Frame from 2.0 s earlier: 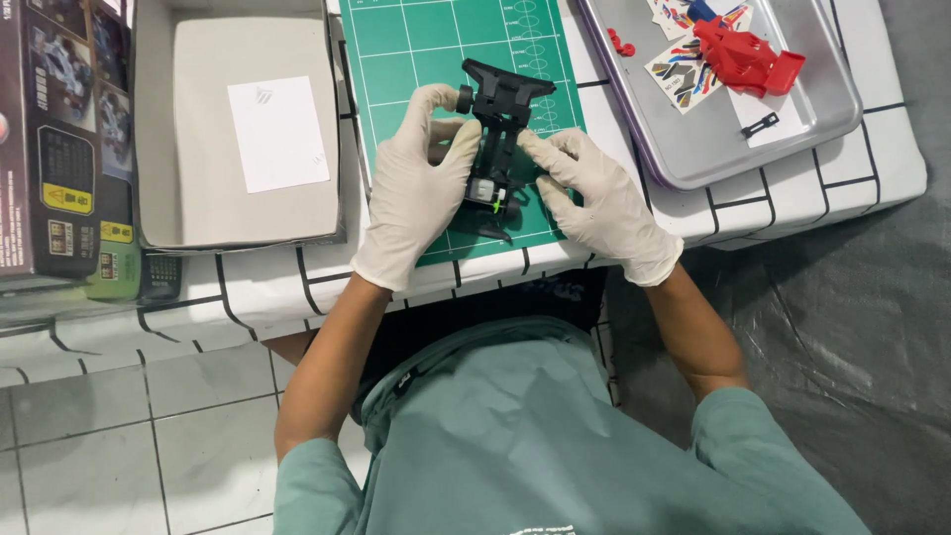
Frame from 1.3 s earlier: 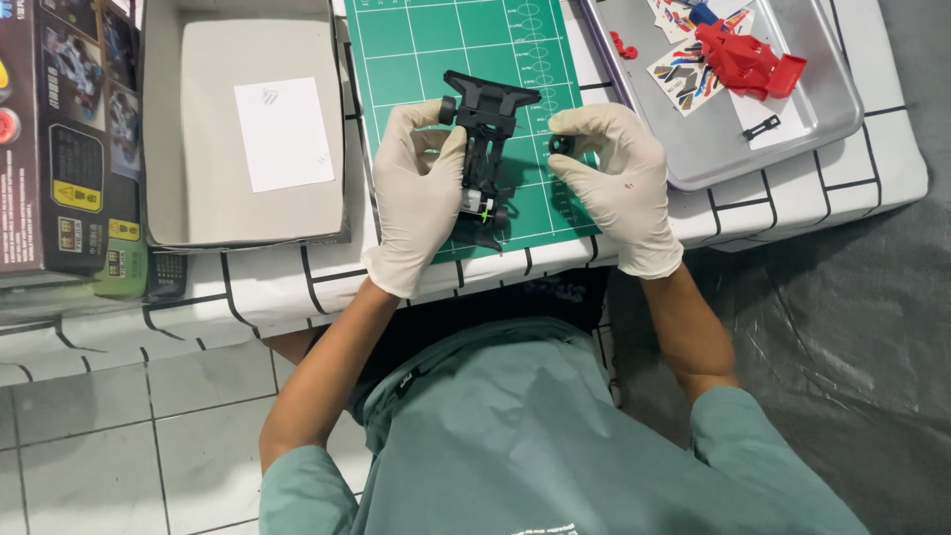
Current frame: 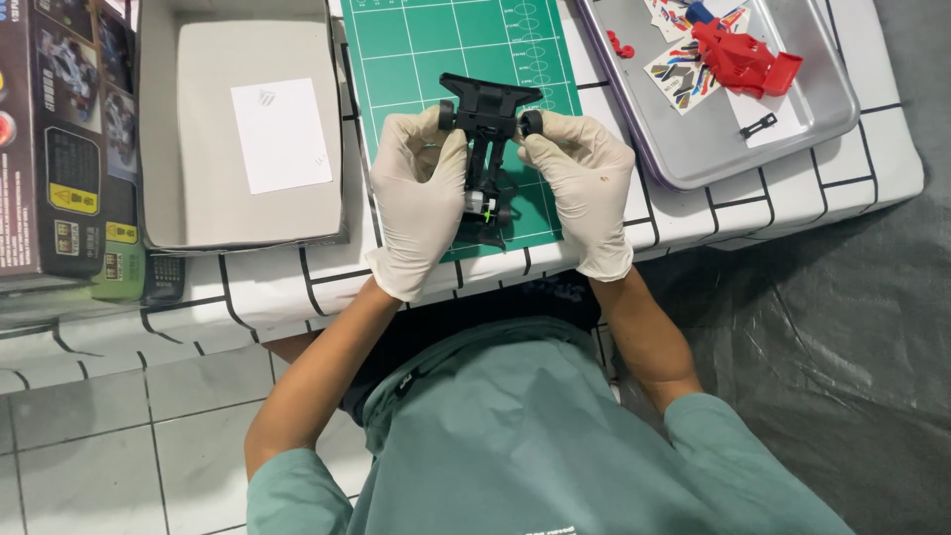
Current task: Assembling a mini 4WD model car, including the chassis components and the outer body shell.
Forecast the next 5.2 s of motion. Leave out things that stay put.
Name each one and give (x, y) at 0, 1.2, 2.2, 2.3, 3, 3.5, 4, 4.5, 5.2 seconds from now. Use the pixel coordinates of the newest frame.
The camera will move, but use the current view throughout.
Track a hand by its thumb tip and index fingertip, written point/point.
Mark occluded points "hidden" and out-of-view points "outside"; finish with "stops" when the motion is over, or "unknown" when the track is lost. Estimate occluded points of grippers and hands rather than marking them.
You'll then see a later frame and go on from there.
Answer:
black mini 4WD chassis: (484, 156) (516, 151) (507, 126) (506, 128) (521, 162) (515, 152) (516, 153) (510, 156) (510, 167)
small black wheel: (532, 123) (547, 99) (527, 90) (520, 95) (487, 125) (467, 130) (468, 132) (459, 137) (460, 142)
red car body shell: (744, 59) (744, 59) (744, 59) (744, 59) (744, 59) (743, 43) (750, 52) (783, 16) (802, 29)
left hand: (460, 127)/(447, 117) (480, 146)/(468, 134) (485, 151)/(495, 130) (478, 147)/(479, 122) (501, 194)/(468, 124) (497, 192)/(453, 135) (494, 198)/(446, 112) (477, 208)/(444, 123) (472, 215)/(448, 133)
right hand: (520, 138)/(533, 123) (542, 115)/(554, 91) (495, 163)/(508, 84) (486, 164)/(503, 87) (551, 155)/(555, 77) (725, 56)/(755, 10) (767, 89)/(782, 39) (790, 59)/(819, 7) (777, 66)/(782, 24)

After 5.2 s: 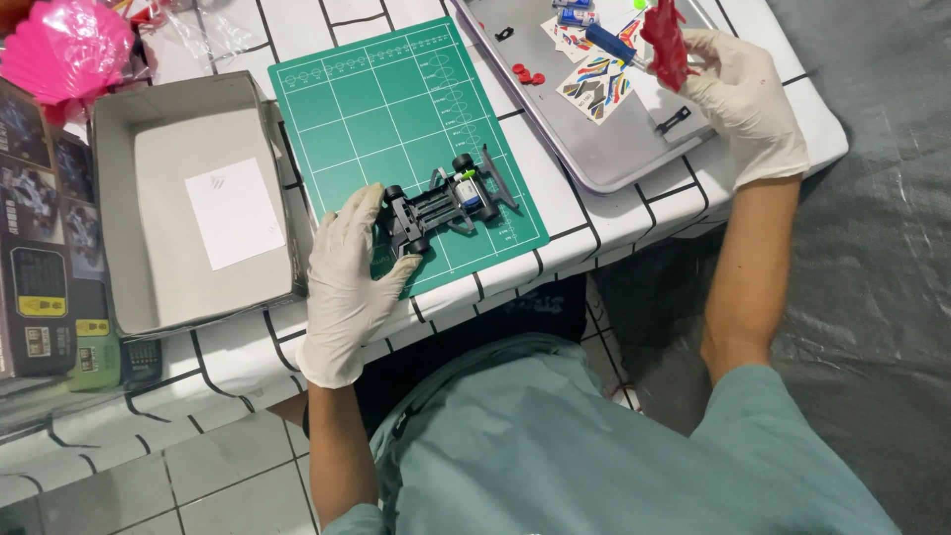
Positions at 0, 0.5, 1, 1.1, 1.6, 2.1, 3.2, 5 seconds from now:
red car body shell: (666, 42) (644, 48) (610, 113) (610, 113) (610, 113) (601, 102) (640, 84) (667, 43)
left hand: (418, 255)/(378, 188) (425, 258)/(385, 189) (426, 256)/(390, 191) (428, 257)/(392, 189) (427, 256)/(390, 190) (427, 257)/(388, 191) (426, 254)/(378, 184) (393, 215)/(380, 184)
right hand: (663, 74)/(661, 36) (673, 85)/(676, 38) (551, 74)/(543, 76) (532, 83)/(542, 85) (608, 91)/(625, 99) (608, 118)/(613, 122) (631, 72)/(634, 77) outside

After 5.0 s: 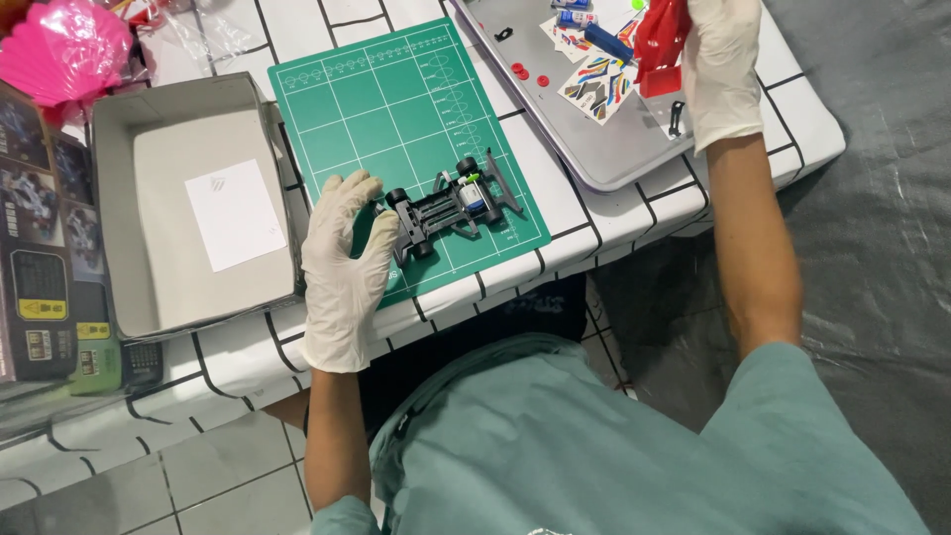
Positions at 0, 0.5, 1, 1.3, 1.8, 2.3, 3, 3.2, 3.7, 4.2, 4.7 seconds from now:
red car body shell: (663, 42) (507, 112) (451, 148) (461, 157) (466, 168) (498, 170) (516, 220) (520, 223) (534, 240) (527, 198) (521, 188)
small red plastic piece: hidden hidden (440, 159) (427, 162) (411, 167) (431, 180) hidden hidden hidden hidden hidden
left hand: (391, 215)/(378, 184) (460, 173)/(457, 160) (455, 165)/(459, 180) (437, 165)/(445, 169) (432, 168)/(430, 170) (452, 175)/(452, 178) (486, 244)/(488, 233) (484, 249)/(487, 239) (486, 272)/(489, 261) (479, 214)/(474, 185) (488, 200)/(475, 173)
right hand: outside (519, 121)/(509, 128) (468, 167)/(457, 156) (472, 169)/(454, 156) (469, 192)/(474, 146) (513, 201)/(517, 134) (550, 232)/(537, 196) (553, 230)/(541, 199) (557, 254)/(543, 222) (564, 218)/(548, 189) (531, 204)/(514, 175)

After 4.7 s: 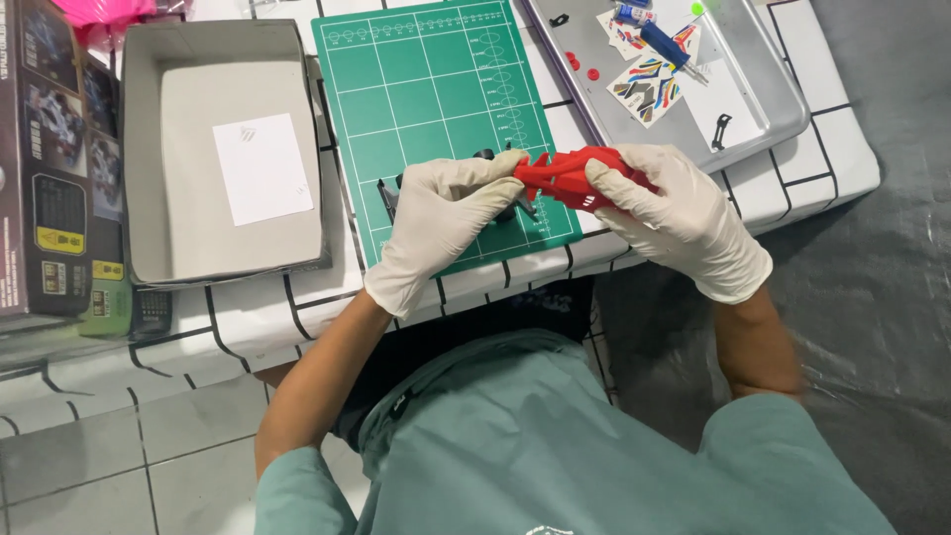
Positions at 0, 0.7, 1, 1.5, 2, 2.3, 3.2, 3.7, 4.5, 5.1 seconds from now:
black mini 4WD chassis: (484, 158) (484, 158) (484, 158) (441, 210) (437, 214) (437, 214) (463, 185) (487, 144) (478, 147) (467, 128)
small black wheel: hidden hidden hidden (404, 180) (412, 182) (412, 182) (414, 158) hidden hidden hidden
red car body shell: (580, 177) (550, 167) (536, 156) (472, 186) (461, 197) (462, 198) (477, 170) (495, 168) (489, 178) (482, 154)
left hand: (532, 186)/(522, 156) (500, 168)/(491, 139) (471, 160)/(465, 133) (459, 246)/(375, 160) (454, 248)/(368, 162) (454, 249)/(371, 164) (447, 221)/(431, 158) (509, 176)/(482, 100) (501, 174)/(488, 110) (479, 133)/(467, 98)
right hand: (574, 195)/(565, 162) (556, 200)/(551, 151) (541, 182)/(533, 130) (500, 199)/(465, 160) (481, 208)/(444, 181) (480, 216)/(443, 185) (521, 144)/(519, 149) (498, 167)/(515, 122) (503, 154)/(504, 122) (621, 82)/(617, 76)

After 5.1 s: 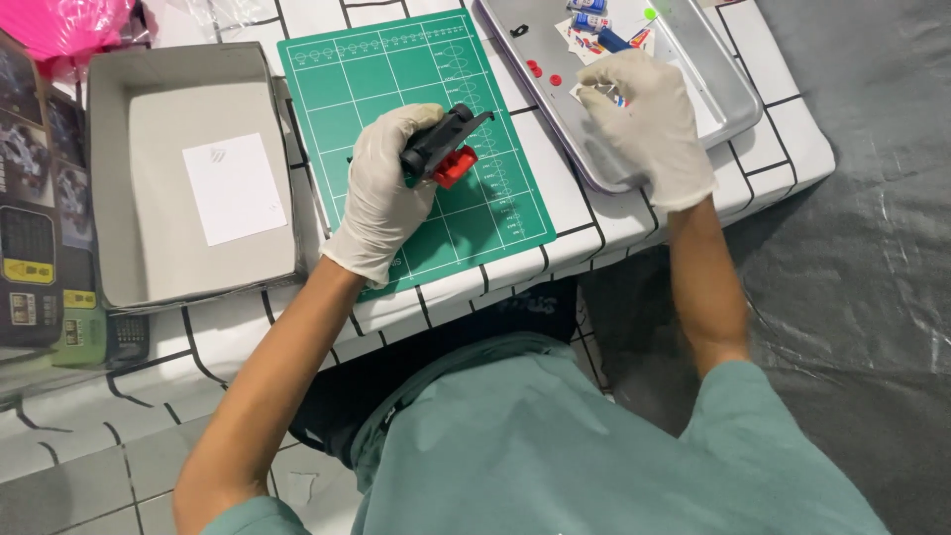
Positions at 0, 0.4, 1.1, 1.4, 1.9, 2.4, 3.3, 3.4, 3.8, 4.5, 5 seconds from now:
black mini 4WD chassis: (438, 143) (440, 139) (429, 149) (420, 158) (399, 139) (409, 135) stops
red car body shell: (453, 166) (455, 163) (433, 159) (444, 113) (484, 167) stops
flat black plastic clip: (672, 130) (672, 130) (672, 130) (672, 130) hidden hidden (623, 129) (622, 128) (605, 101) (598, 83) (603, 90)
left hand: (450, 147)/(435, 114) (459, 155)/(434, 112) (439, 120)/(443, 116) (407, 114)/(444, 110) (347, 100)/(396, 90) (358, 94)/(409, 85) (351, 95)/(418, 83) (352, 95)/(419, 83) (357, 94)/(420, 82) (361, 95)/(420, 86) (357, 96)/(397, 64)
right hand: (583, 91)/(579, 86) (528, 34)/(515, 26) (456, 124)/(444, 85) (481, 73)/(485, 46) (592, 80)/(577, 67) (684, 135)/(676, 131) (639, 140)/(616, 102) (633, 145)/(610, 107) (608, 117)/(599, 82) (597, 93)/(596, 89) (615, 103)/(590, 78)

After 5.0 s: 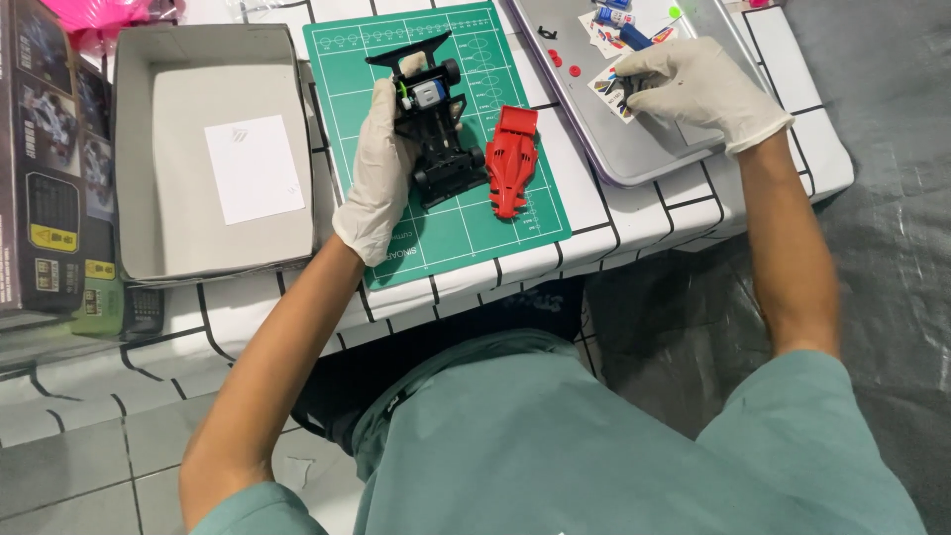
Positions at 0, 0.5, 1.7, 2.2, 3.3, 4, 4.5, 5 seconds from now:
black mini 4WD chassis: (432, 122) (437, 114) (445, 119) (445, 125) (438, 127) (436, 131) (428, 137) (425, 144)
red car body shell: (511, 160) (511, 160) (511, 160) (511, 160) (517, 155) (507, 100) (425, 147) (391, 171)
flat black plastic clip: (626, 89) (610, 58) (445, 137) hidden hidden hidden hidden hidden
left hand: (381, 82)/(421, 53) (396, 94)/(405, 66) (406, 91)/(417, 88) (410, 91)/(421, 90) (413, 91)/(423, 75) (382, 85)/(439, 74) (384, 88)/(449, 83) (392, 86)/(440, 93)
right hand: (635, 104)/(612, 77) (605, 74)/(611, 44) (448, 149)/(466, 103) (449, 144)/(465, 107) (527, 142)/(529, 95) (546, 47)/(531, 32) (464, 78)/(457, 75) (433, 91)/(415, 81)

